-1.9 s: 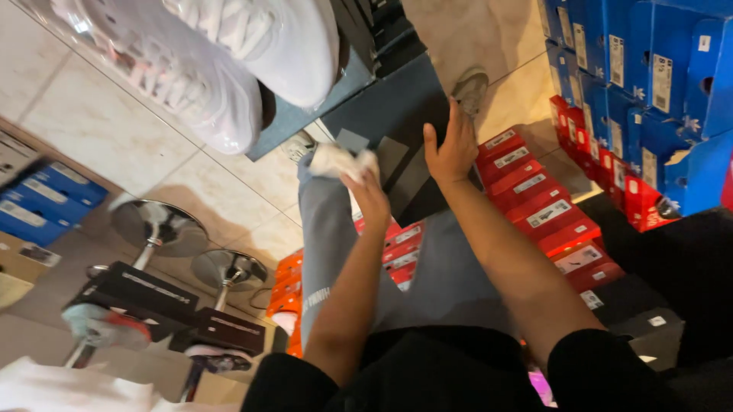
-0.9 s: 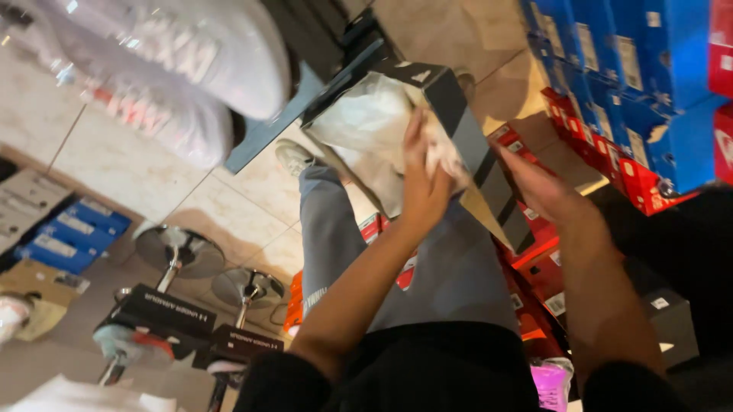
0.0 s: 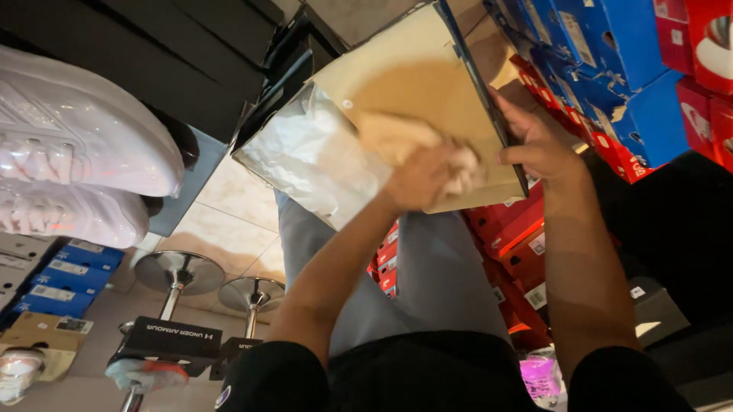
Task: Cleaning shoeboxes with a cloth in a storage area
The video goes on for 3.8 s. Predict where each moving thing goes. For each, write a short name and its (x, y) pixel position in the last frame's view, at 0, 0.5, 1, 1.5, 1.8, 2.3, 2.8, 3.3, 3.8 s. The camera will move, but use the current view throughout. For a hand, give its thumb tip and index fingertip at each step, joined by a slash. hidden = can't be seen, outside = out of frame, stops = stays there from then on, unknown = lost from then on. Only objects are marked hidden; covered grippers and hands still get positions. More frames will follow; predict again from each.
cream cleaning cloth: (418, 149) (400, 69) (411, 70) (394, 117) (428, 153) (287, 258) (337, 209) (258, 213) (258, 211)
dark shoebox with grey stripes: (366, 132) (366, 130) (368, 133) (365, 134) (354, 147) (297, 175) (316, 162) (320, 174) (336, 173)
left hand: (458, 172)/(462, 156) (463, 116)/(468, 85) (459, 115)/(456, 88) (427, 151)/(417, 128) (448, 183)/(445, 162) (284, 254)/(280, 236) (332, 195)/(323, 198) (275, 207)/(257, 204) (281, 209)/(278, 192)
right hand: (495, 165)/(491, 93) (503, 159)/(489, 92) (497, 170)/(496, 99) (496, 174)/(496, 100) (487, 195)/(487, 117) (345, 209)/(344, 175) (358, 173)/(370, 119) (353, 142)/(351, 108) (429, 151)/(420, 155)

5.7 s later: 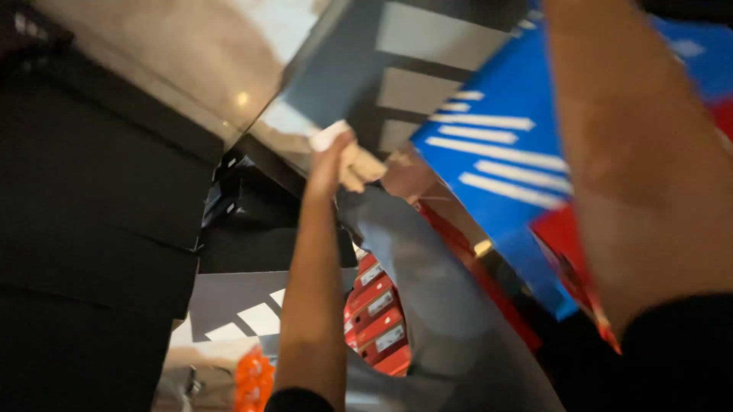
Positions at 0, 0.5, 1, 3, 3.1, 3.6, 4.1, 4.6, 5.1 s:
cream cleaning cloth: (350, 158) (374, 117) (354, 183) (255, 224) (296, 192) (265, 283) (284, 282) (286, 221) (309, 209)
dark shoebox with grey stripes: (401, 69) (417, 33) (407, 32) stops
black shoebox with white stripes: (246, 300) (246, 300) (246, 300) (238, 321) (233, 313) (244, 329) (259, 306) (255, 313) (260, 309)
left hand: (349, 129)/(338, 134) (387, 93)/(370, 91) (357, 186)/(349, 174) (242, 291)/(214, 289) (240, 289)/(213, 288) (217, 306)/(210, 292) (227, 290)/(215, 283) (221, 293)/(203, 289) (222, 292)/(205, 287)

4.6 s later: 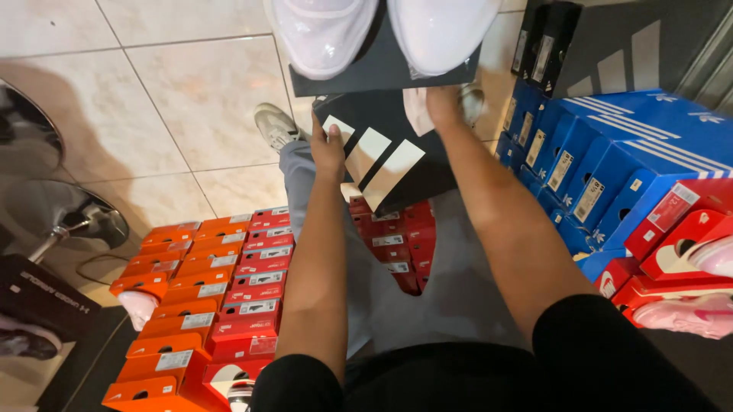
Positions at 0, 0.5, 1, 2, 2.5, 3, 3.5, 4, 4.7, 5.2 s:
cream cleaning cloth: (418, 111) (427, 120) (440, 178) (366, 148) (376, 120) (372, 177) (366, 164) (316, 118) (324, 169) (464, 130)
black shoebox with white stripes: (387, 149) (389, 150) (380, 146) (394, 149) (394, 150) (394, 147) (394, 140) (390, 145) (392, 140) (415, 149)
left hand: (335, 119)/(312, 104) (335, 120)/(314, 105) (331, 119)/(310, 108) (331, 123)/(312, 115) (335, 123)/(315, 112) (336, 119)/(314, 107) (368, 170)/(352, 147) (320, 104)/(319, 105) (326, 135)/(329, 133) (467, 134)/(454, 107)
right hand: (419, 90)/(433, 70) (448, 115)/(444, 118) (450, 154)/(455, 151) (364, 172)/(355, 158) (363, 125)/(351, 101) (381, 214)/(359, 192) (416, 138)/(450, 107) (408, 138)/(453, 100) (403, 146)/(451, 116) (476, 212)/(491, 168)

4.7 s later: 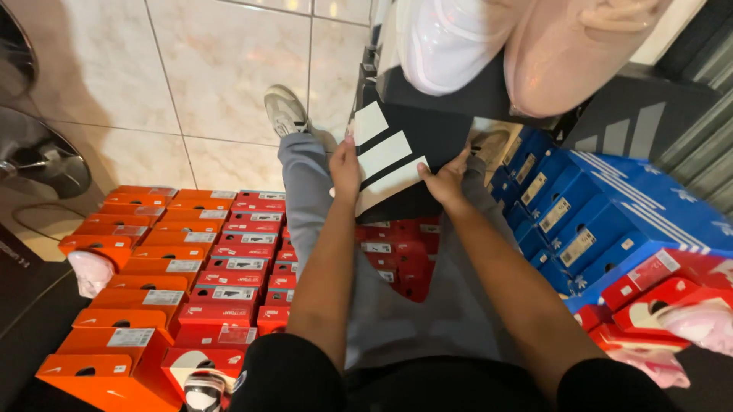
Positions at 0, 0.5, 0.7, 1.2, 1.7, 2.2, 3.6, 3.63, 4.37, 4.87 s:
cream cleaning cloth: (341, 172) (499, 170) (489, 133) (492, 152) (441, 215) (455, 187) (355, 149) (360, 148) (486, 188) (577, 165)
black shoebox with white stripes: (410, 158) (433, 172) (445, 168) (441, 172) (443, 168) (440, 171) (406, 161) (414, 162) (581, 146) (655, 141)
left hand: (352, 139)/(353, 138) (500, 174)/(495, 147) (513, 131)/(503, 108) (520, 162)/(511, 132) (467, 245)/(477, 221) (460, 192)/(470, 177) (372, 144)/(343, 124) (376, 138)/(339, 110) (519, 157)/(480, 166) (606, 143)/(579, 133)
right hand: (420, 166)/(470, 148) (481, 244)/(500, 205) (510, 239)/(511, 207) (502, 248)/(504, 216) (514, 249)/(515, 213) (497, 250)/(504, 211) (478, 147)/(500, 153) (474, 151)/(485, 155) (669, 130)/(652, 137) (710, 131)/(714, 131)

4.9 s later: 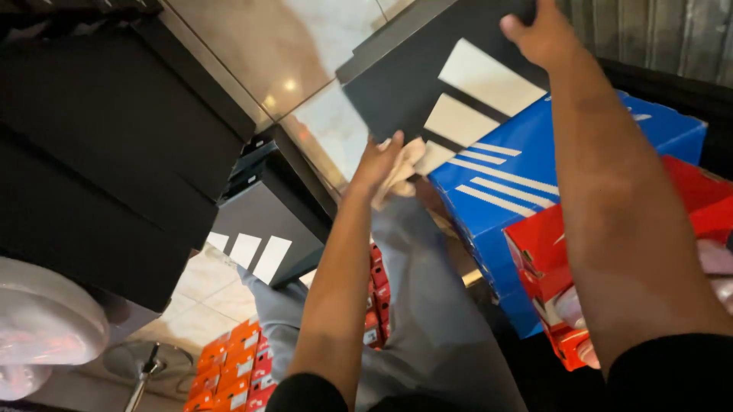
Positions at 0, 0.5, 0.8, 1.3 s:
cream cleaning cloth: (399, 168) (394, 162) (275, 242) (303, 261)
black shoebox with white stripes: (269, 227) (269, 227) (269, 227) (305, 211)
left hand: (395, 138)/(386, 132) (388, 149)/(368, 136) (269, 236)/(264, 233) (282, 247)/(294, 250)

